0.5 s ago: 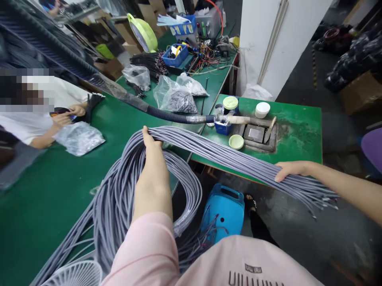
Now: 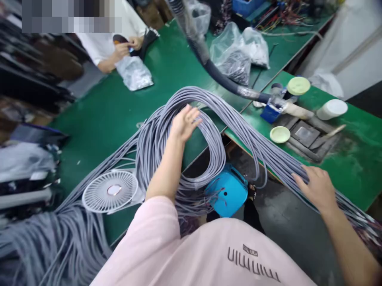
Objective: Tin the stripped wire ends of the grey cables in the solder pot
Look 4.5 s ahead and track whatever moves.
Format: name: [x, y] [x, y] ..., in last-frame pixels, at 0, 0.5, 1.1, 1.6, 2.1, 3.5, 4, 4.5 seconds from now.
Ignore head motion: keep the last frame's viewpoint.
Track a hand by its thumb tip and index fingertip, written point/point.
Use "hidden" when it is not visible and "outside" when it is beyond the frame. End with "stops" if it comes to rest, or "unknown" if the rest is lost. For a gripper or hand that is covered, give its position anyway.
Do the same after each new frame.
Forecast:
coiled bundle of grey cables: [191, 99] [183, 98] [184, 90] [196, 91] [204, 97] [192, 88] [197, 93] [203, 99]
left hand: [189, 111]/[195, 113] [196, 181]/[197, 179] [179, 144]/[178, 145] [176, 145]/[177, 149] [173, 143]/[174, 147] [201, 196]/[199, 191] unknown
right hand: [290, 176]/[295, 166] [217, 159]/[218, 158] [207, 133]/[212, 139] [220, 153]/[223, 151] [280, 192]/[280, 186] [303, 189]/[308, 182] unknown

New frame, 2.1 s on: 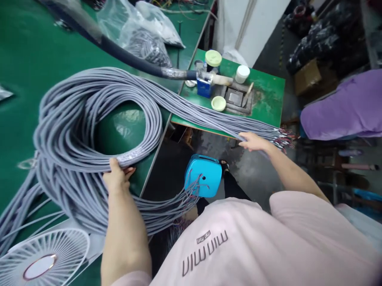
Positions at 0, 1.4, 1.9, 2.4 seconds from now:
coiled bundle of grey cables: [122, 86] [98, 81] [110, 85] [122, 89]
left hand: [113, 160]/[118, 164] [184, 193]/[179, 191] unknown
right hand: [237, 144]/[236, 140] [250, 136]/[251, 130] unknown

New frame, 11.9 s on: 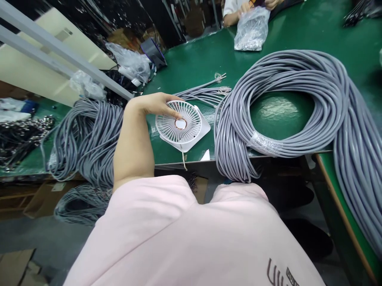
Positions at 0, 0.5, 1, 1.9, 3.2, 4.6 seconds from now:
coiled bundle of grey cables: [298, 71] [298, 71] [314, 88] [336, 93] [355, 103] [355, 103]
left hand: [181, 119]/[185, 106] [195, 99]/[188, 75] outside outside outside outside

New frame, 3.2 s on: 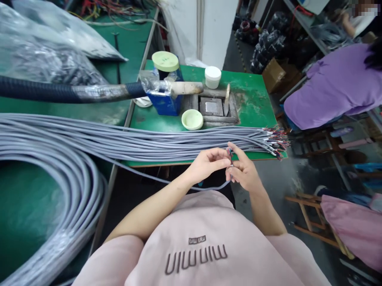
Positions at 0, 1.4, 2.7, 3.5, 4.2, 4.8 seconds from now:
single grey cable: [206, 189] [198, 185] [194, 190] [179, 180] [175, 175] [196, 169]
left hand: [231, 162]/[231, 159] [213, 147]/[215, 148] [212, 161]/[213, 162] [219, 152]/[218, 153] [215, 148]/[212, 150] [202, 142]/[197, 148]
right hand: [227, 169]/[230, 142] [220, 165]/[217, 165] [215, 173]/[211, 174] [222, 153]/[219, 148] [216, 129]/[216, 135] [193, 115]/[199, 118]

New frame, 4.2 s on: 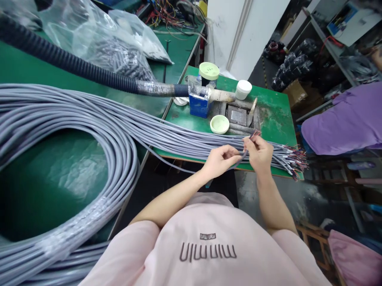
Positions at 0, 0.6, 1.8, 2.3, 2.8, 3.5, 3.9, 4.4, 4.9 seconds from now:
single grey cable: [200, 172] [214, 171] [233, 150] [235, 149] [235, 149] [225, 171] [232, 180] [220, 190] [216, 194]
left hand: [242, 156]/[237, 156] [226, 147]/[219, 152] [225, 147]/[216, 153] [225, 147]/[216, 153] [225, 147]/[217, 153] [233, 149]/[235, 140] [244, 164]/[245, 157] [237, 150]/[237, 153] [244, 162]/[248, 166]
right hand: [245, 139]/[243, 143] [221, 121]/[225, 125] [246, 109]/[249, 113] [242, 111]/[245, 114] [241, 112]/[244, 114] [248, 129]/[251, 139] [256, 144]/[254, 153] [238, 168]/[235, 172] [241, 169]/[237, 174]

